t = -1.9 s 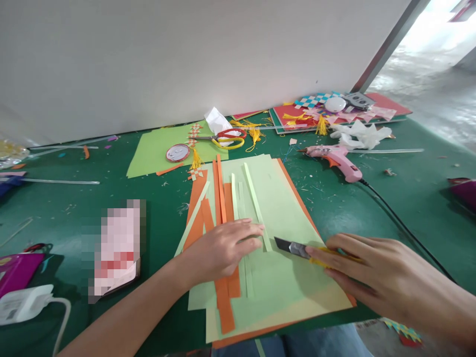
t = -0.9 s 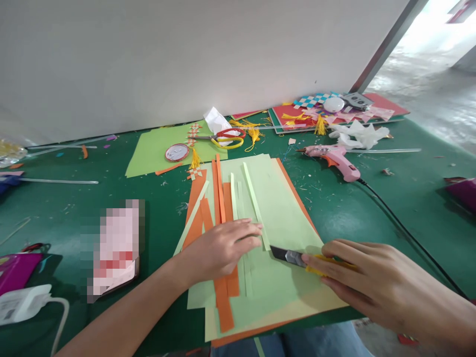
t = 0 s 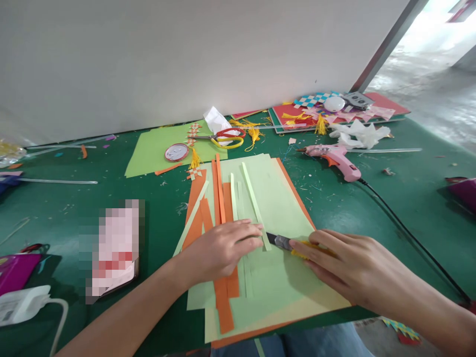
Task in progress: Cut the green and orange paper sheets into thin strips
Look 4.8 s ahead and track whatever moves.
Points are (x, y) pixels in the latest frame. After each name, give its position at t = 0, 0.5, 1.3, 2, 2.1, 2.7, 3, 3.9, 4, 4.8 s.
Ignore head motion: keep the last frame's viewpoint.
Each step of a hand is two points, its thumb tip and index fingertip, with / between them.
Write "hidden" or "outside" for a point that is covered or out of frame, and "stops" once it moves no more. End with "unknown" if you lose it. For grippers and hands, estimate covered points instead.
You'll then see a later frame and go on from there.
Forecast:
yellow utility knife: (310, 258) (306, 250) (300, 241) (299, 237) (299, 235) (296, 237) (295, 237) (303, 235) (303, 234) (302, 227)
left hand: (242, 242)/(262, 245) (241, 247)/(269, 254) (239, 246)/(267, 255) (263, 243)/(268, 223) (262, 251)/(268, 225) unknown

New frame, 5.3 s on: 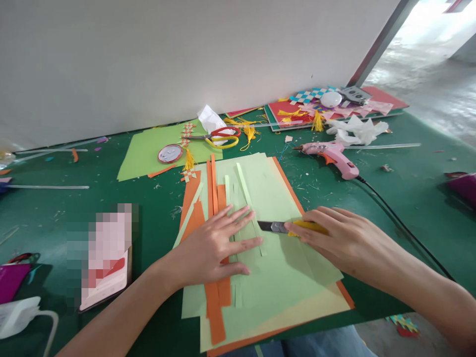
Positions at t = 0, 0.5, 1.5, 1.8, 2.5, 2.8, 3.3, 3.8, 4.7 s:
yellow utility knife: (299, 229) (300, 228) (299, 228) (299, 228) (295, 230) (293, 231) (289, 223) (291, 229) (291, 229)
folded light green paper strip: (249, 205) (249, 206) (249, 205) (249, 205) (249, 205) (249, 205) (249, 206) (251, 210) (252, 216)
right hand: (313, 234)/(292, 229) (314, 233)/(293, 228) (314, 233)/(292, 228) (314, 232)/(291, 228) (302, 237)/(284, 226) (301, 239)/(284, 228) (296, 230)/(280, 220) (299, 236)/(282, 226) (297, 236)/(280, 225)

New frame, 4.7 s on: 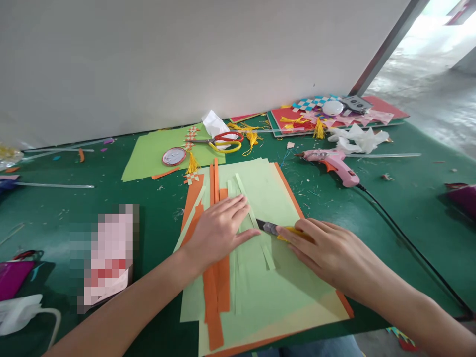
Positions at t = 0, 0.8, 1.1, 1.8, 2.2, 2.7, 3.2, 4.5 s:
yellow utility knife: (292, 235) (286, 227) (282, 220) (291, 238) (292, 242) (289, 237) (285, 228) (285, 228)
folded light green paper strip: (254, 220) (253, 221) (253, 221) (260, 238) stops
left hand: (261, 233)/(251, 207) (261, 233)/(251, 206) (261, 233)/(251, 206) (265, 243)/(257, 227) (268, 246)/(255, 211) (268, 247)/(254, 210) (267, 246)/(254, 210) (268, 246)/(253, 216)
right hand: (298, 242)/(281, 230) (291, 233)/(277, 223) (288, 227)/(275, 217) (296, 247)/(282, 236) (300, 253)/(280, 238) (296, 246)/(280, 232) (290, 235)/(277, 224) (289, 236)/(275, 223)

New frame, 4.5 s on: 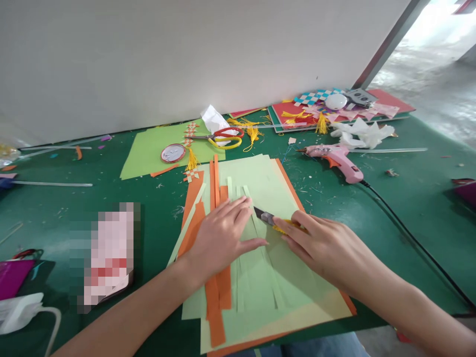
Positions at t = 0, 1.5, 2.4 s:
yellow utility knife: (286, 225) (283, 219) (283, 197)
folded light green paper strip: (260, 234) (263, 253) (263, 254)
right hand: (291, 233)/(276, 220) (286, 227)/(273, 212) (283, 202)/(275, 187)

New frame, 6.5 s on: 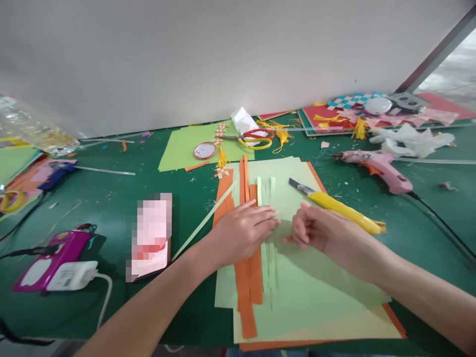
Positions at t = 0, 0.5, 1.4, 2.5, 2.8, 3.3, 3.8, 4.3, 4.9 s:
folded light green paper strip: (273, 242) (272, 205) stops
folded orange paper strip: (247, 192) (247, 192) (245, 195) (290, 202) (277, 209) (280, 216) (280, 213) (281, 216) (285, 216)
left hand: (272, 232)/(281, 224) (271, 229)/(281, 218) (254, 211)/(257, 195) (290, 245)/(288, 226) (281, 243)/(285, 243) (284, 248)/(285, 250) (292, 265)/(294, 272) (295, 271)/(295, 274) (291, 257)/(299, 254)
right hand: (302, 202)/(306, 234) (299, 213)/(298, 233) (270, 266)/(257, 233) (286, 221)/(295, 239) (285, 225)/(296, 240) (294, 229)/(290, 233) (292, 229)/(283, 222) (279, 199)/(275, 185) (274, 181)/(274, 171)

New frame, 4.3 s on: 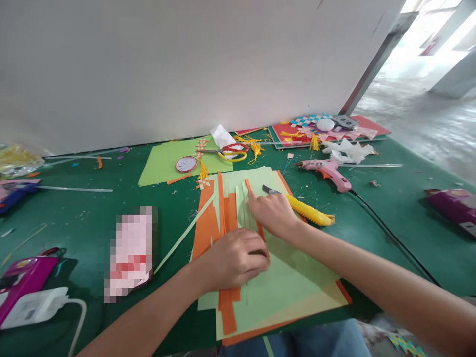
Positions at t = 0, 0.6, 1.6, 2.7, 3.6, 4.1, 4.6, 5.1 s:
yellow utility knife: (301, 207) (301, 207) (301, 207) (310, 268) (308, 274) stops
folded orange paper strip: (258, 220) (261, 220) (255, 212) stops
left hand: (268, 265)/(269, 269) (263, 252)/(271, 249) (261, 241)/(260, 237) (265, 244)/(263, 244) (265, 245)/(264, 246) stops
right hand: (255, 204)/(252, 193) (250, 190)/(250, 181) (262, 214)/(250, 205) (321, 283)/(295, 266) (319, 293)/(294, 273) (319, 293)/(294, 272) (318, 291)/(295, 271) (319, 295)/(295, 274)

